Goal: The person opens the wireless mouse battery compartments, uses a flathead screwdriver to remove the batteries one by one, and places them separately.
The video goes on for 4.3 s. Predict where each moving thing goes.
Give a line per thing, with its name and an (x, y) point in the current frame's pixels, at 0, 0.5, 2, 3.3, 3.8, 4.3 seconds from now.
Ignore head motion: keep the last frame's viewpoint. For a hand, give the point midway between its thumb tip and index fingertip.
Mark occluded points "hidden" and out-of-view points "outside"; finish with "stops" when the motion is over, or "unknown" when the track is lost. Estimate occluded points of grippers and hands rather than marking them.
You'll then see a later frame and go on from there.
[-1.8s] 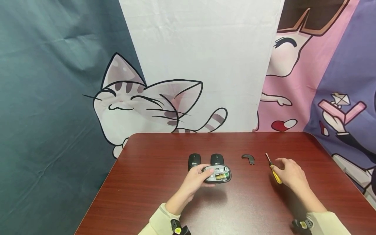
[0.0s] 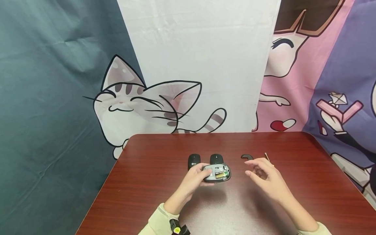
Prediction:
gold and green AA battery: (222, 175) (223, 176) (227, 178) (228, 178) (237, 175) (244, 171)
right hand: (247, 170) (241, 173) (232, 179) (235, 180) (243, 177) (251, 173)

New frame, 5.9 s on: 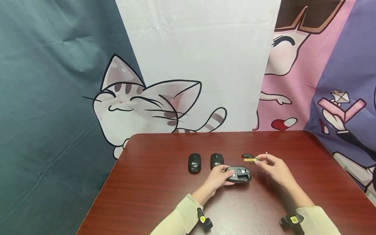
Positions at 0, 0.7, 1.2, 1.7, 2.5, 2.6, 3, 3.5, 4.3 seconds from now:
black wireless mouse: (237, 174) (246, 179) (249, 180) (252, 179) (254, 179) stops
gold and green AA battery: (251, 160) (244, 157) (241, 159) stops
left hand: (234, 171) (241, 176) (244, 176) (245, 177) (244, 175) (243, 174) (241, 174) (233, 173) (214, 167)
right hand: (256, 161) (248, 158) (245, 159) (247, 162) (248, 161) (249, 160) (250, 159) (245, 155) (227, 163)

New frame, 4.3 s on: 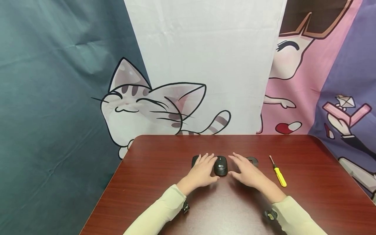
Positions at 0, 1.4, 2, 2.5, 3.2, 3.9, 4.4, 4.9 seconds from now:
black wireless mouse: (221, 166) (221, 165) (220, 165) (219, 163) (219, 162) (222, 171) (222, 176) (222, 177)
left hand: (218, 168) (218, 168) (219, 165) (217, 163) (217, 160) (220, 164) (221, 169) (220, 168)
right hand: (230, 165) (222, 168) (222, 165) (222, 163) (222, 160) (225, 165) (225, 168) (225, 170)

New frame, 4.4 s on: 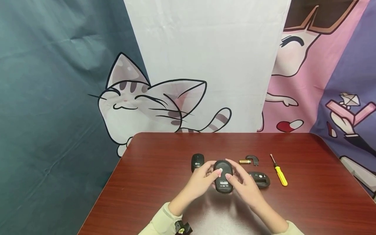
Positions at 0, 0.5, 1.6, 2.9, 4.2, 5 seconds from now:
left hand: (221, 169) (220, 168) (220, 168) (221, 175) (220, 176) (219, 177)

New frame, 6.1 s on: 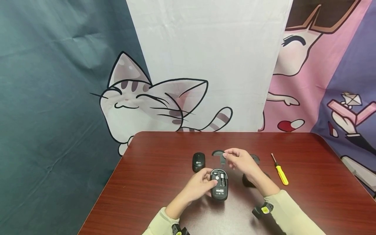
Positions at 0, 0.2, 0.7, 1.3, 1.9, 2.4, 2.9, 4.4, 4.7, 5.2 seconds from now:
black wireless mouse: (219, 185) (218, 186) (218, 190) (219, 192) (220, 193) (218, 191) (214, 183) (211, 178) (211, 176) (213, 175)
left hand: (217, 178) (216, 179) (216, 184) (218, 186) (218, 185) (217, 185) (212, 175) stops
right hand: (224, 156) (223, 155) (221, 157) (221, 160) (220, 160) (221, 158) (230, 154) (280, 166) (284, 169) (284, 175)

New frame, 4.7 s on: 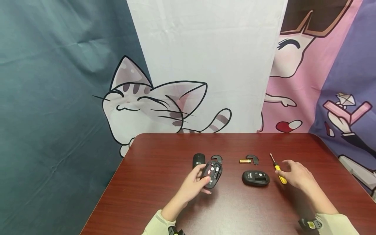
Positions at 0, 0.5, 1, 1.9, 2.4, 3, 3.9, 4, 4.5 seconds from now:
black wireless mouse: (211, 175) (213, 173) (214, 174) (216, 178) (217, 178) (220, 177) stops
yellow-handled flathead screwdriver: (278, 169) (278, 170) (277, 169) (279, 155) (277, 154) (271, 157) (247, 171) (246, 171) (242, 172)
left hand: (210, 173) (210, 173) (213, 173) (215, 176) stops
right hand: (282, 168) (282, 174) (279, 175) (284, 155) (284, 151) (279, 155) (251, 169) (251, 169) (244, 172)

